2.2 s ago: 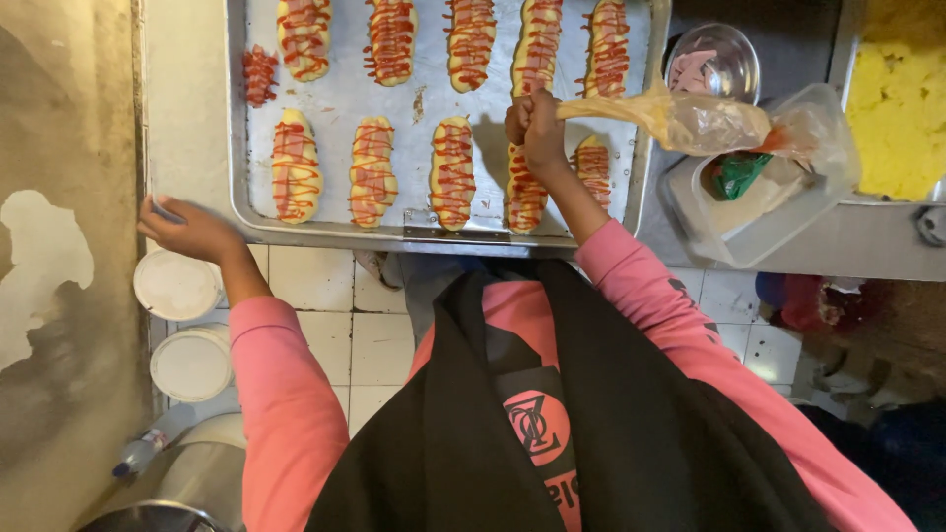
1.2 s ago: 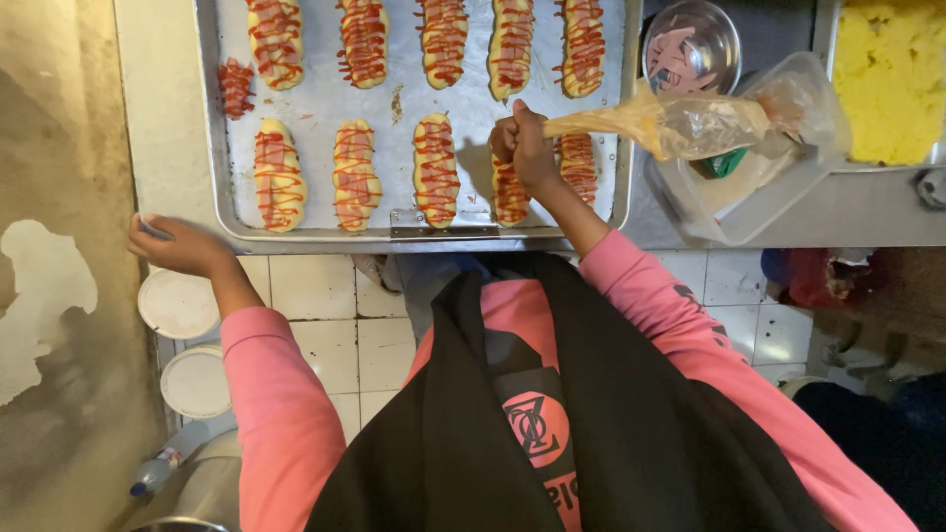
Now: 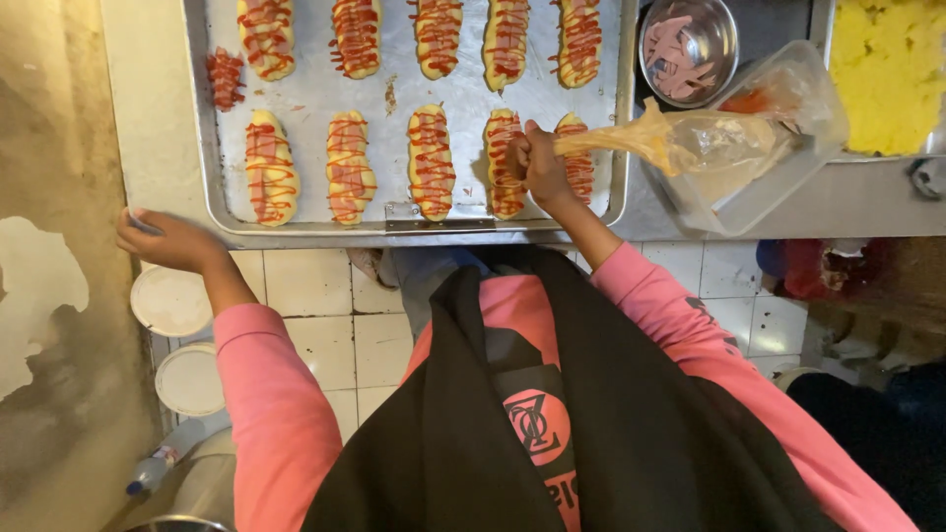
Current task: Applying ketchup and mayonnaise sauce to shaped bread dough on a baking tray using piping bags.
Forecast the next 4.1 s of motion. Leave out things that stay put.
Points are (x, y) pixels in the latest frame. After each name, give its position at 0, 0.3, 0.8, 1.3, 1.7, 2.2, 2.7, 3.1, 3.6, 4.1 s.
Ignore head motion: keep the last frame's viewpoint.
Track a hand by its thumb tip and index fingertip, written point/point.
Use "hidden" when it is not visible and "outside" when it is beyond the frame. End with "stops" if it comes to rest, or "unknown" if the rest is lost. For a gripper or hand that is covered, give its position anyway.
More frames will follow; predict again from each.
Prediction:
clear piping bag of mayonnaise: (656, 137) (673, 148) (633, 149) (642, 161) (658, 169) (700, 201) (521, 119) (603, 178) (623, 185) (618, 145)
left hand: (132, 211)/(127, 210) (134, 211)/(128, 210) (132, 210)/(127, 207) (130, 214)/(124, 210) (130, 213)/(123, 211) (159, 219)/(137, 214) (533, 155)/(524, 23) (583, 148)/(612, 122) (634, 169)/(650, 142) (604, 122)/(639, 80)
right hand: (530, 124)/(535, 165) (559, 128)/(558, 165) (510, 144)/(509, 169) (523, 150)/(526, 182) (546, 149)/(546, 182) (600, 141)/(584, 173) (474, 135)/(480, 123) (528, 137)/(552, 77) (554, 66)/(572, 12) (550, 91)/(594, 19)

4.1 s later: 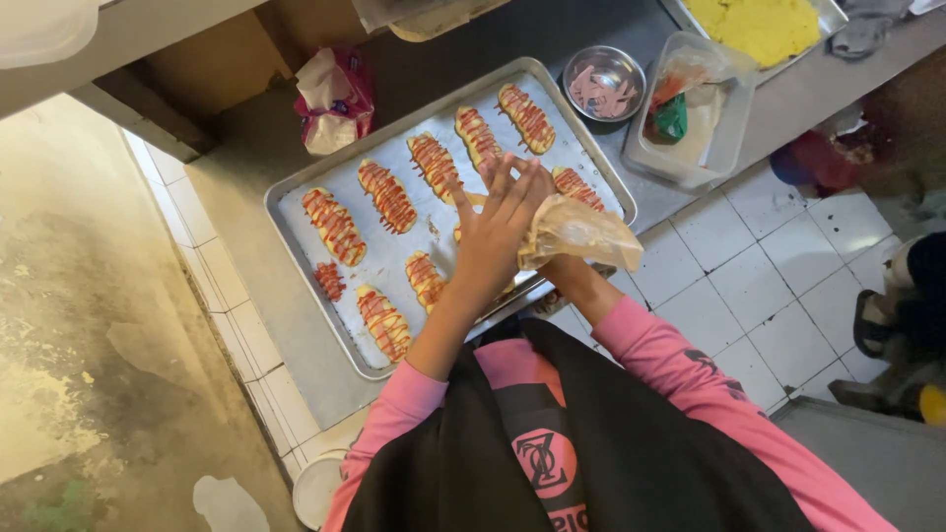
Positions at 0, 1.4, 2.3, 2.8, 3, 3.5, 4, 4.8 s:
clear piping bag of mayonnaise: (553, 229) (571, 223) (595, 240) (569, 174) (560, 166) (548, 169) (569, 168) (580, 174)
left hand: (533, 220)/(540, 184) (563, 227)/(557, 207) (574, 237)/(578, 207) (391, 310)/(389, 287) (311, 342)/(297, 331) (319, 333)/(299, 326) stops
right hand: (488, 216)/(489, 164) (495, 171)/(490, 131) (522, 170)/(503, 193) (504, 144)/(502, 189) (491, 146)/(493, 185) (476, 147)/(482, 181) (501, 138)/(505, 170) (512, 145)/(515, 178)

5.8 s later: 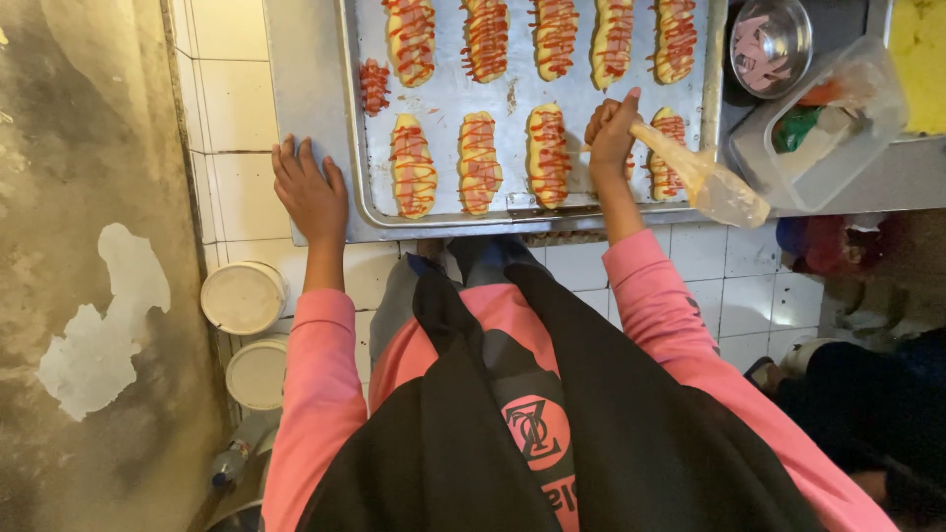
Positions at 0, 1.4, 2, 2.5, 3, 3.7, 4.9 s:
clear piping bag of mayonnaise: (684, 163) (654, 183) (651, 190) (675, 199) (651, 206) (696, 151) (555, 78)
right hand: (638, 90)/(615, 129) (597, 117)/(578, 158) (591, 124)/(574, 166) (626, 132)/(609, 168) (594, 139)/(580, 178) (655, 96)/(620, 124) (505, 59)/(507, 95)

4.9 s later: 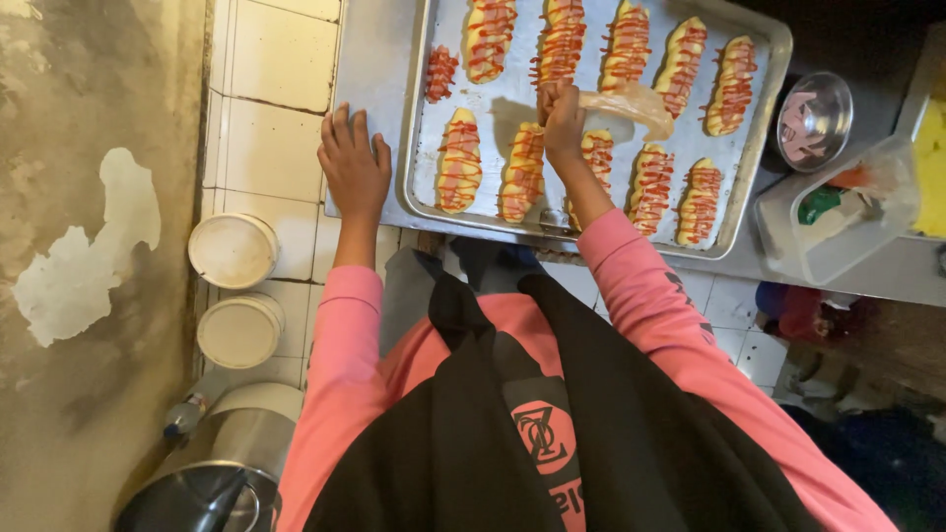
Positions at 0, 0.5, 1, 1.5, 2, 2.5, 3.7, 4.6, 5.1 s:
clear piping bag of mayonnaise: (609, 105) (602, 117) (632, 132) (632, 137) (627, 140) (635, 149) (620, 168) (607, 177) (603, 167)
right hand: (566, 76)/(559, 110) (548, 89)/(545, 124) (589, 94)/(580, 125) (585, 103)/(576, 136) (579, 111)/(570, 145) (585, 125)/(580, 158) (569, 149)/(564, 181) (559, 162)/(558, 191) (541, 150)/(540, 181)

